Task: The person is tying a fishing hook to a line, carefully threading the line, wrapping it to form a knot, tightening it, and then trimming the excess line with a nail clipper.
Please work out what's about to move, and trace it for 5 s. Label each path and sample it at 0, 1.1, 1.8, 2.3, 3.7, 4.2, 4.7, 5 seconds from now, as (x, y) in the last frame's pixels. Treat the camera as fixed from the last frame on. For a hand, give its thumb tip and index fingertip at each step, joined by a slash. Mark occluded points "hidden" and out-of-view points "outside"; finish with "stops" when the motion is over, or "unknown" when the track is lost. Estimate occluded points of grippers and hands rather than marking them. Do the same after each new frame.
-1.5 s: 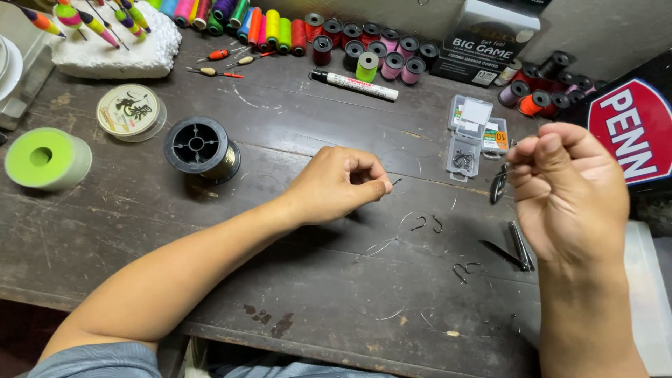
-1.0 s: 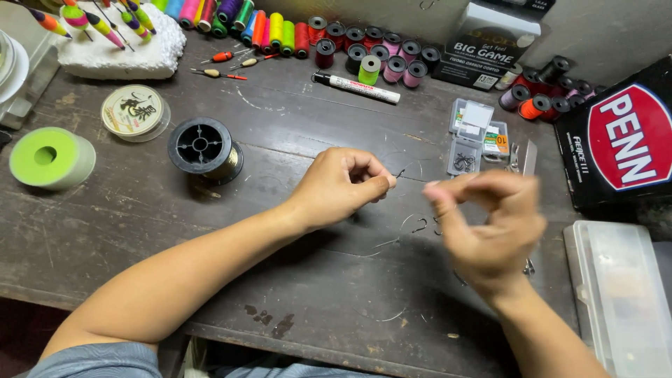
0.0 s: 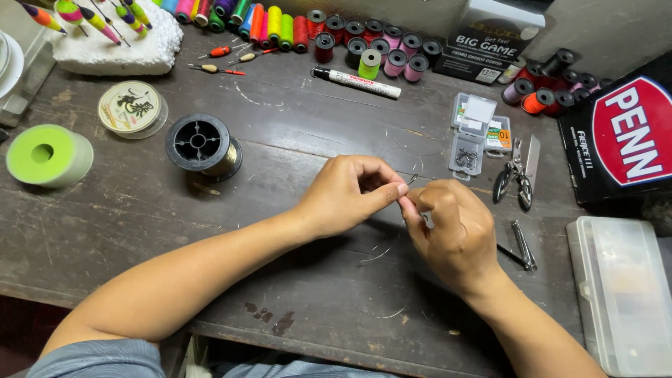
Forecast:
left hand: (400, 189)/(401, 192) (395, 179)/(397, 180) (401, 195)/(401, 196) (400, 194)/(396, 197) (398, 195)/(393, 196) (399, 199)/(393, 201) (404, 205)/(405, 202) (408, 211)/(402, 201)
right hand: (405, 194)/(418, 207) (390, 219)/(393, 225) (417, 194)/(419, 183) (420, 190)/(422, 186) (427, 188)/(429, 188) (415, 198)/(407, 189) (416, 190)/(412, 192) (413, 190)/(409, 194)

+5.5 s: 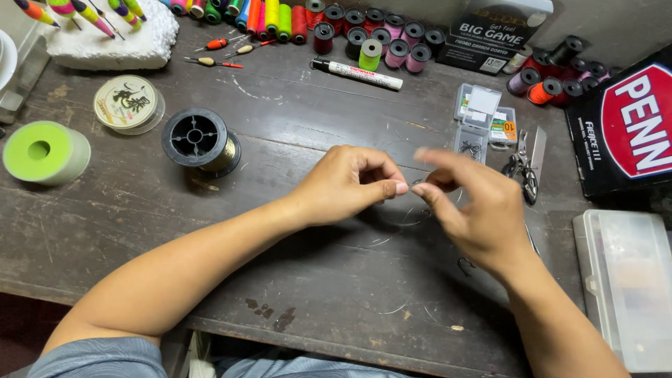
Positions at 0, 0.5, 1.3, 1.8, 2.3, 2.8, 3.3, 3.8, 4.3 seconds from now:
small dark fishing hook: (416, 184) (407, 167) (402, 152) (406, 158) (410, 170) (412, 173) (414, 178) (411, 169) (409, 165)
thin fishing line strand: (412, 205) (431, 172) (416, 169) (419, 170) (428, 172) (425, 171) (417, 185) (425, 172) (425, 171)
left hand: (399, 189)/(399, 192) (399, 173)/(395, 180) (390, 160)/(390, 164) (393, 166)/(393, 171) (396, 178)/(397, 182) (399, 181)/(398, 184) (401, 186)/(400, 187) (394, 176)/(396, 176) (393, 170)/(395, 171)
right hand: (420, 181)/(420, 157) (458, 168)/(466, 161) (424, 191)/(420, 190) (428, 185)/(426, 182) (435, 180)/(445, 182) (438, 171)/(436, 169) (422, 181)/(427, 183) (449, 165)/(430, 184) (456, 174)/(449, 195)

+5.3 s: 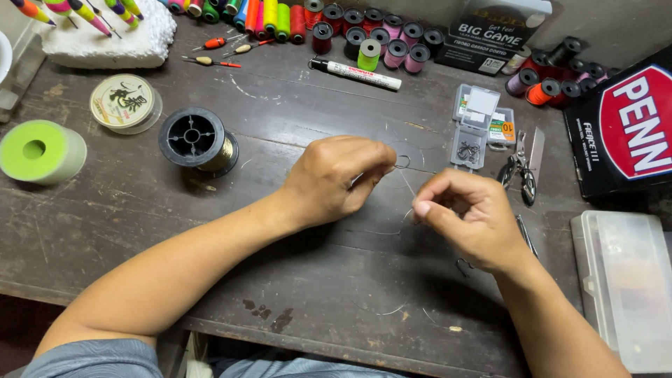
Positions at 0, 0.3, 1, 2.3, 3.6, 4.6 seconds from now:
small dark fishing hook: (402, 162) (414, 184) (413, 178) (406, 171) (426, 205) (426, 198)
thin fishing line strand: (408, 185) (423, 180) (406, 186) (400, 190) (427, 169) (418, 193)
left hand: (384, 162)/(390, 170) (392, 173)/(393, 189) (395, 175)/(401, 187) (389, 169)/(385, 183) (408, 198)/(406, 204) (412, 192)/(409, 197)
right hand: (416, 204)/(413, 201) (430, 188)/(426, 185) (405, 196)/(401, 192) (400, 204)/(398, 200) (426, 171)/(424, 170) (417, 173)/(412, 176)

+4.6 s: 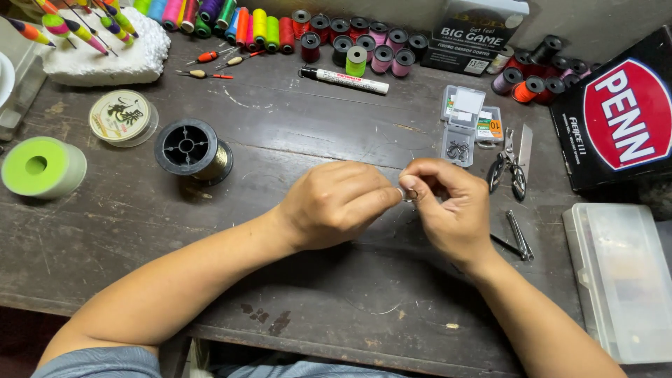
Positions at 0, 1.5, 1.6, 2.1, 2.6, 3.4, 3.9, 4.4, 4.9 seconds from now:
small dark fishing hook: (410, 195) (402, 188) (408, 195) (400, 170) (407, 197) (404, 186) (406, 184) (403, 177) (406, 196)
thin fishing line strand: (403, 191) hidden (410, 164) (407, 176) (404, 188) (396, 181) (393, 180) (390, 179) (408, 168)
left hand: (394, 190)/(394, 196) (385, 178)/(382, 190) (390, 184)/(386, 197) (384, 171)/(380, 187) (389, 182)/(392, 198) (387, 173)/(384, 190) (394, 177)/(391, 195) (380, 169)/(379, 187) (388, 180)/(384, 196)
right hand: (403, 172)/(399, 176) (408, 180)/(405, 183) (408, 174)/(408, 174) (383, 189)/(385, 189) (405, 174)/(405, 175) (406, 180)/(404, 179) (400, 175)/(394, 178) (387, 195)/(388, 191) (414, 175)/(409, 177)

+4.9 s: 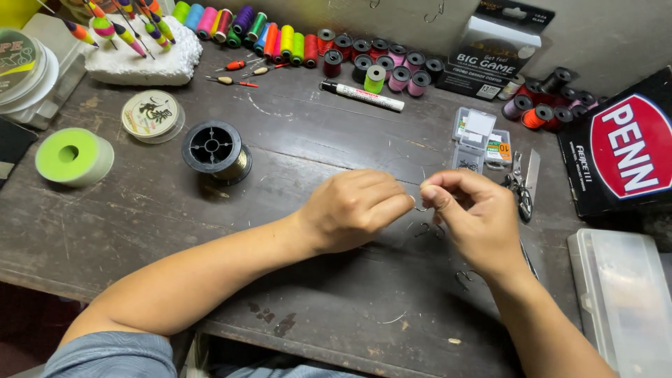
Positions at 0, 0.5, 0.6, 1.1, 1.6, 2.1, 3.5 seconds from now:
small dark fishing hook: (420, 206) (420, 196) (419, 197) (410, 183) stops
thin fishing line strand: (422, 181) (414, 192) (415, 193) (421, 186) (413, 184) (436, 189) (425, 186)
left hand: (404, 190)/(398, 205) (403, 203)/(403, 202) (404, 201)/(406, 201) (395, 186)/(396, 189) (398, 193)/(399, 195) (397, 188)/(397, 191) (390, 181)/(386, 196)
right hand: (427, 188)/(422, 190) (409, 191)/(404, 195) (408, 191)/(403, 194) (426, 182)/(428, 172) (421, 193)/(422, 195) (482, 177)/(481, 177) (446, 185)/(435, 196)

